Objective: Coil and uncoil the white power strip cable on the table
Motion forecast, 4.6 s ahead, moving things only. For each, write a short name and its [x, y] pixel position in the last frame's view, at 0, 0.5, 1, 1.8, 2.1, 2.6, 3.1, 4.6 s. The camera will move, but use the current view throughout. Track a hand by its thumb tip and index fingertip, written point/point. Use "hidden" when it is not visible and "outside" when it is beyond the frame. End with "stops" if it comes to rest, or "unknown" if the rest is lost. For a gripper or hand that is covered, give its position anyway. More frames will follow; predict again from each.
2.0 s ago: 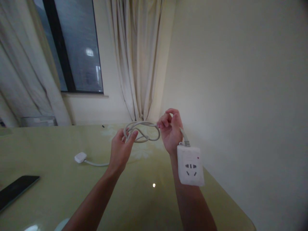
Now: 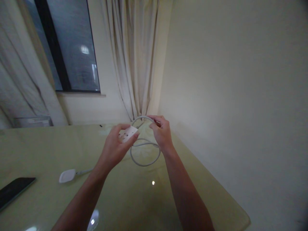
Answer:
white power strip with cable: [129, 134] [127, 132] [122, 137] [123, 127] [123, 126] [114, 126] [107, 130] [104, 167]
left hand: [137, 133]/[130, 129] [131, 132]/[120, 122] [130, 135]/[123, 131] [125, 132]/[124, 121] [121, 129]/[126, 120] [107, 124]/[115, 121] [107, 126]/[111, 122] [133, 156]/[134, 157]
right hand: [151, 125]/[146, 117] [145, 129]/[137, 121] [139, 135]/[129, 129] [141, 141]/[128, 126] [134, 144]/[121, 126] [116, 164]/[108, 145] [143, 120]/[141, 129] [196, 110]/[179, 110]

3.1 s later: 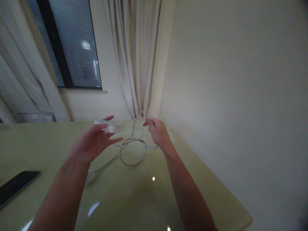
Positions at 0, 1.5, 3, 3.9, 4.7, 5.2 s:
white power strip with cable: [109, 126] [107, 163] [122, 164] [148, 98] [163, 119] [159, 117]
left hand: [109, 123]/[113, 118] [135, 153]/[135, 154] [122, 122]/[121, 131] [130, 133]/[130, 139] [121, 158]/[125, 162] [139, 145]/[140, 136]
right hand: [145, 117]/[143, 127] [202, 108]/[183, 107] [164, 114]/[159, 109] [176, 105]/[172, 107] [168, 107]/[171, 114] [162, 109]/[166, 114]

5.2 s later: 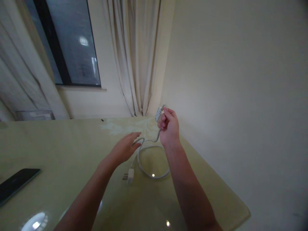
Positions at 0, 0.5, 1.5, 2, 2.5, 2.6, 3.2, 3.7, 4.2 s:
white power strip with cable: [159, 114] [163, 113] [154, 137] [160, 133] [153, 132] [161, 128] [162, 138] [157, 138] [154, 138]
left hand: [139, 143]/[140, 134] [114, 138]/[122, 138] [126, 147]/[126, 151] [115, 157]/[121, 158] [96, 153]/[96, 160] [100, 153]/[96, 149] [97, 144]/[92, 136] [99, 114]/[92, 101] [98, 118]/[86, 109]
right hand: [163, 107]/[167, 112] [170, 104]/[172, 111] [181, 139]/[177, 140] [165, 132]/[157, 135] [173, 139]/[163, 141] [176, 139]/[167, 138] [175, 138]/[167, 142] [165, 145]/[168, 151] [105, 154]/[118, 116]

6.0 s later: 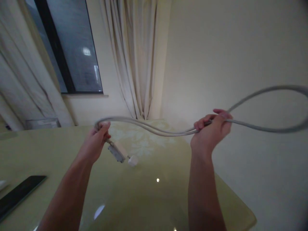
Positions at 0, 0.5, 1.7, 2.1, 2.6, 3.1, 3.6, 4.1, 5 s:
white power strip with cable: [117, 152] [131, 149] [133, 163] [136, 172] [124, 175] [135, 173] [138, 170] [125, 172] [132, 133]
left hand: [111, 124]/[105, 132] [117, 123]/[122, 121] [113, 120]/[122, 124] [102, 125]/[105, 118] [103, 122]/[101, 124] [122, 119]/[132, 131] [150, 136]/[151, 128] [143, 132]/[145, 147] [133, 131]/[129, 144]
right hand: [226, 110]/[216, 113] [149, 143]/[153, 135] [124, 156]/[124, 155] [126, 164]/[126, 164] [103, 175]/[120, 171] [131, 124]/[129, 136] [156, 113]/[148, 124] [150, 113]/[150, 120] [162, 115]/[164, 118]

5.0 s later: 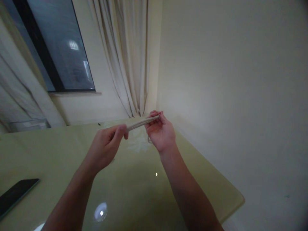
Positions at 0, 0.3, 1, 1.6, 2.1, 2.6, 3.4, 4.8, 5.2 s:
white power strip with cable: [128, 129] [102, 147] [118, 142] [126, 126] [125, 128] [74, 116] [164, 138] [169, 132] [174, 131]
left hand: [129, 126]/[126, 140] [105, 119]/[103, 138] [120, 130]/[116, 141] [122, 130]/[113, 121] [109, 129]/[109, 126] [67, 118]/[65, 127] [133, 126]/[134, 121] [139, 134]/[133, 127] [144, 136]/[136, 131]
right hand: [157, 110]/[160, 113] [173, 114]/[173, 115] [196, 103]/[170, 109] [174, 98]/[158, 123] [167, 104]/[159, 110] [178, 110]/[179, 113] [126, 128]/[127, 135] [142, 118]/[133, 126] [148, 113]/[146, 124]

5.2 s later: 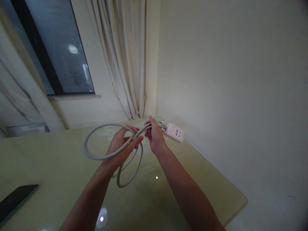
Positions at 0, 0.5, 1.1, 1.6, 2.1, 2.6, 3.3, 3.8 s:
white power strip with cable: [174, 133] [135, 133] [144, 125] [130, 162] [132, 169] [135, 168] [140, 159] [138, 152]
left hand: [146, 139]/[137, 134] [121, 123]/[116, 123] [135, 129]/[126, 127] [130, 132]/[123, 131] [121, 135]/[122, 133] [116, 155]/[131, 132] [123, 129]/[132, 125] [128, 144]/[130, 134]
right hand: [149, 115]/[147, 126] [132, 122]/[134, 125] [139, 127]/[135, 113] [134, 134]/[130, 136] [132, 141]/[128, 144] [130, 139]/[125, 141] [133, 140]/[126, 137] [137, 132]/[133, 132]

